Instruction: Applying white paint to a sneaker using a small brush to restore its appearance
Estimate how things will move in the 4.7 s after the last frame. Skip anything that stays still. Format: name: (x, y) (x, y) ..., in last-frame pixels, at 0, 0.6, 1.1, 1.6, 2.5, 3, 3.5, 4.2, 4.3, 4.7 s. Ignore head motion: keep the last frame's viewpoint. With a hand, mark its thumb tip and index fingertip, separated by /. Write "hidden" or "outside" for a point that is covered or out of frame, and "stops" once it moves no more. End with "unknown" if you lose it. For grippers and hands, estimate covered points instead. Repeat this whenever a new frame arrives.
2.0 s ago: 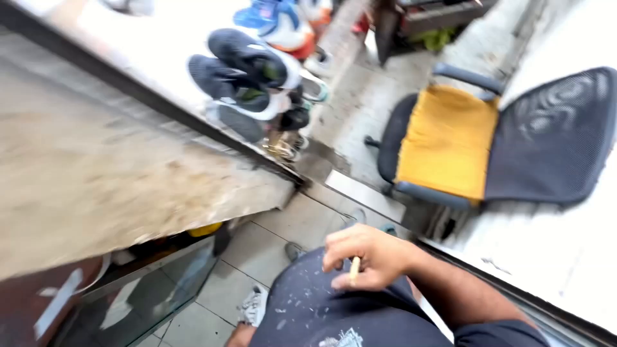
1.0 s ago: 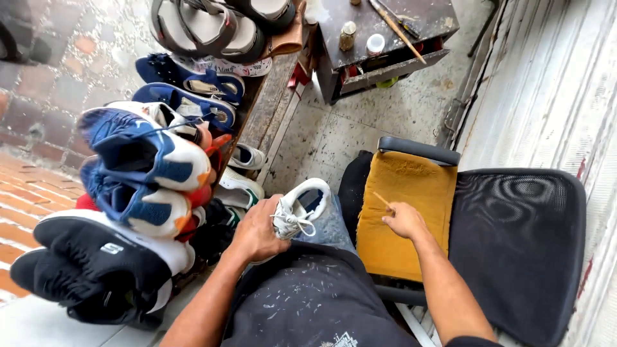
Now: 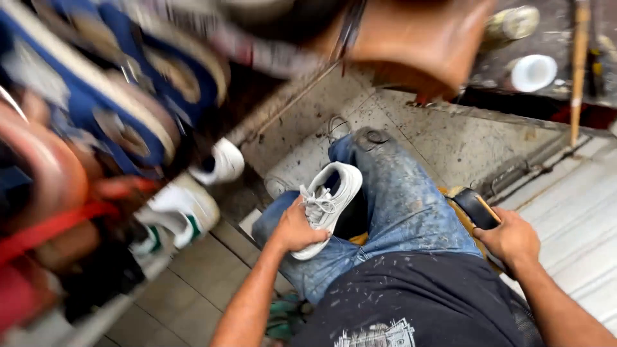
white sneaker: (326, 202) (407, 257) (397, 266) (375, 252) (327, 272) (314, 277) (318, 266) (334, 263) (336, 259) (338, 255)
small wooden-handled paintbrush: (492, 214) (494, 201) (415, 168) hidden hidden hidden hidden (573, 175) (590, 164) outside
thin black thread: (376, 137) (376, 137) hidden hidden hidden hidden (544, 137) (525, 136) (509, 125) (515, 130)
left hand: (329, 236)/(323, 204) (408, 288)/(390, 255) (400, 294)/(375, 259) (388, 283)/(360, 251) (349, 294)/(345, 274) (332, 292)/(332, 267) (339, 290)/(345, 258) (351, 291)/(351, 252) (353, 286)/(352, 249) (356, 278)/(350, 243)
right hand: (474, 233)/(485, 219) (485, 231)/(499, 202) (409, 170)/(410, 160) (533, 221)/(537, 206) unknown

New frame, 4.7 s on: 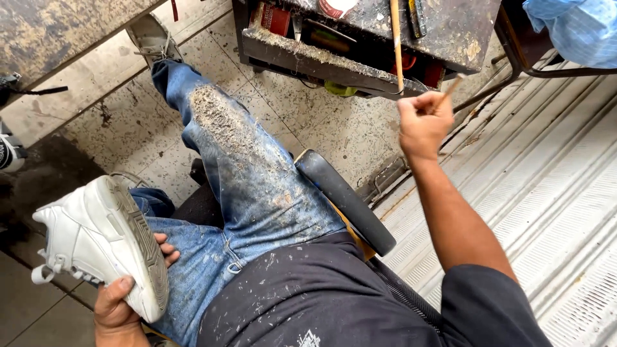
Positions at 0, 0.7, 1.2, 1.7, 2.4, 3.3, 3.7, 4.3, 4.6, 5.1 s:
white sneaker: (106, 246) (102, 241) (131, 241) (141, 160) (185, 114) (208, 128) (200, 119) (212, 102) (216, 102) (218, 104)
small wooden-handled paintbrush: (444, 97) (480, 117) (501, 160) (436, 133) (445, 65) outside outside (358, 121) (327, 144) (312, 176)
thin black thread: (370, 118) (385, 126) (471, 195) (342, 137) stops
left hand: (127, 279)/(147, 232) (119, 278)/(145, 232) (162, 273)/(161, 228) (189, 204)/(163, 169) (221, 139)/(198, 127) (242, 148)/(190, 122) (234, 136)/(182, 112) (238, 133)/(179, 108) stops
right hand: (406, 98)/(417, 101) (444, 107)/(454, 108) (505, 194)/(500, 196) (436, 149)/(439, 150) (392, 53)/(399, 57) outside outside (329, 125)/(327, 117) (278, 146)/(284, 147) (259, 159)/(265, 164)

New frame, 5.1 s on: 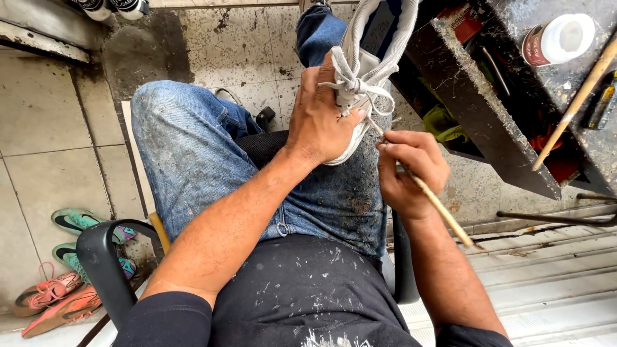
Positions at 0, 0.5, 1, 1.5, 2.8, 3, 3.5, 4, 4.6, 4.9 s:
white sneaker: (367, 72) (373, 74) (374, 72) (377, 74) (373, 78) (379, 79) (366, 78) (364, 82) (371, 80) (380, 72)
small wooden-handled paintbrush: (424, 189) (435, 177) (418, 188) (432, 176) (454, 162) (460, 104) outside outside outside (524, 140)
left hand: (362, 111)/(332, 50) (363, 114)/(337, 52) (363, 113)/(340, 50) (365, 113)/(340, 51) (366, 113)/(338, 53) (367, 119)/(342, 55) (364, 117)/(339, 59) (363, 120)/(339, 57) (363, 117)/(347, 60) (368, 118)/(345, 53)
right hand: (381, 143)/(386, 151) (390, 147)/(387, 155) (389, 151)/(384, 162) (394, 144)/(391, 155) (389, 139)/(397, 142) (390, 115)/(407, 115) outside (592, 34)/(600, 32) (608, 53)/outside (495, 133)/(495, 126)

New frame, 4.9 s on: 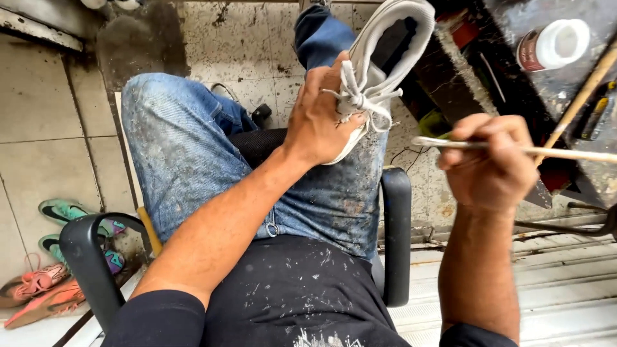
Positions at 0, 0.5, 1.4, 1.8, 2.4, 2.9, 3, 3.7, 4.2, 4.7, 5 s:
small wooden-handled paintbrush: (516, 149) (457, 105) (454, 137) (432, 180) (405, 185) (441, 171) (438, 165) (457, 120) (438, 142) (451, 161) (454, 148)
right hand: (487, 142)/(487, 134) (386, 124)/(405, 117) (382, 134)/(399, 126) (378, 145)/(391, 149) (368, 140)/(380, 152) (384, 132)/(401, 140) (381, 132)/(398, 141) (379, 125)/(404, 128) (369, 125)/(384, 126) (385, 142)/(406, 146) (384, 134)/(406, 137)

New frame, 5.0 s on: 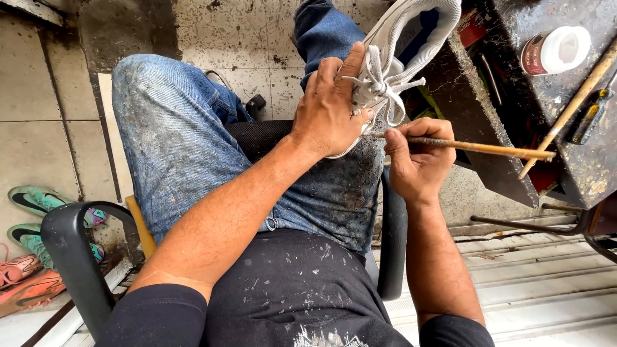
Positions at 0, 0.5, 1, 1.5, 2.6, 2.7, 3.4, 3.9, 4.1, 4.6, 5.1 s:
white sneaker: (392, 69) (385, 64) (383, 71) (386, 68) (392, 68) (383, 65) (312, 102) (284, 111) (280, 112) (277, 101) (264, 99)
small wooden-handled paintbrush: (463, 146) (399, 190) (385, 197) (424, 179) (462, 96) (440, 174) (398, 146) (378, 154) (378, 154) (390, 144) (405, 159)
left hand: (373, 115)/(358, 45) (370, 113)/(352, 44) (369, 111)/(351, 44) (371, 115)/(352, 47) (375, 116)/(354, 45) (372, 110)/(348, 39) (343, 180)/(331, 138) (331, 193)/(330, 167) (335, 192)/(331, 168) (328, 177)/(317, 143) (329, 185)/(310, 144)
right hand: (393, 130)/(416, 134) (370, 143)/(379, 153) (367, 145)/(373, 158) (379, 143)/(388, 153) (391, 106)/(408, 111) (393, 115)/(399, 126) (366, 177)/(346, 140) (346, 191)/(328, 152) (345, 188)/(329, 148) (350, 174)/(333, 138) (355, 175)/(341, 142)

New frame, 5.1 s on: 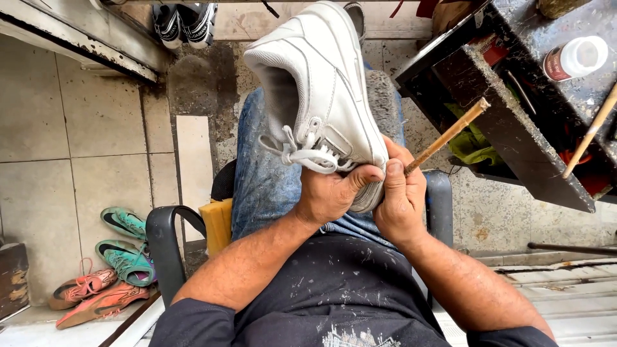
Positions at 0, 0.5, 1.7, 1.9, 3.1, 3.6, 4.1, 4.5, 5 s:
white sneaker: (323, 104) (319, 107) (372, 109) (360, 112) (334, 128) (329, 126) (325, 126) (330, 131) (327, 126)
small wooden-handled paintbrush: (439, 143) (426, 134) (492, 197) (479, 226) (405, 163) (412, 158) (403, 172) (399, 157) (409, 154)
left hand: (375, 169)/(358, 138) (370, 163)/(355, 135) (352, 164)/(316, 104) (360, 162)/(317, 102) (371, 186)/(362, 159) (364, 198)/(363, 171) (365, 197)/(364, 175) (357, 190)/(357, 175) (364, 184)/(363, 167)
right hand: (397, 159)/(383, 135) (390, 155)/(378, 133) (392, 184)/(402, 190) (386, 184)/(396, 194) (383, 178)/(363, 178) (389, 182)/(362, 169) (382, 186)/(358, 176) (379, 181)/(361, 186) (387, 179)/(360, 183)

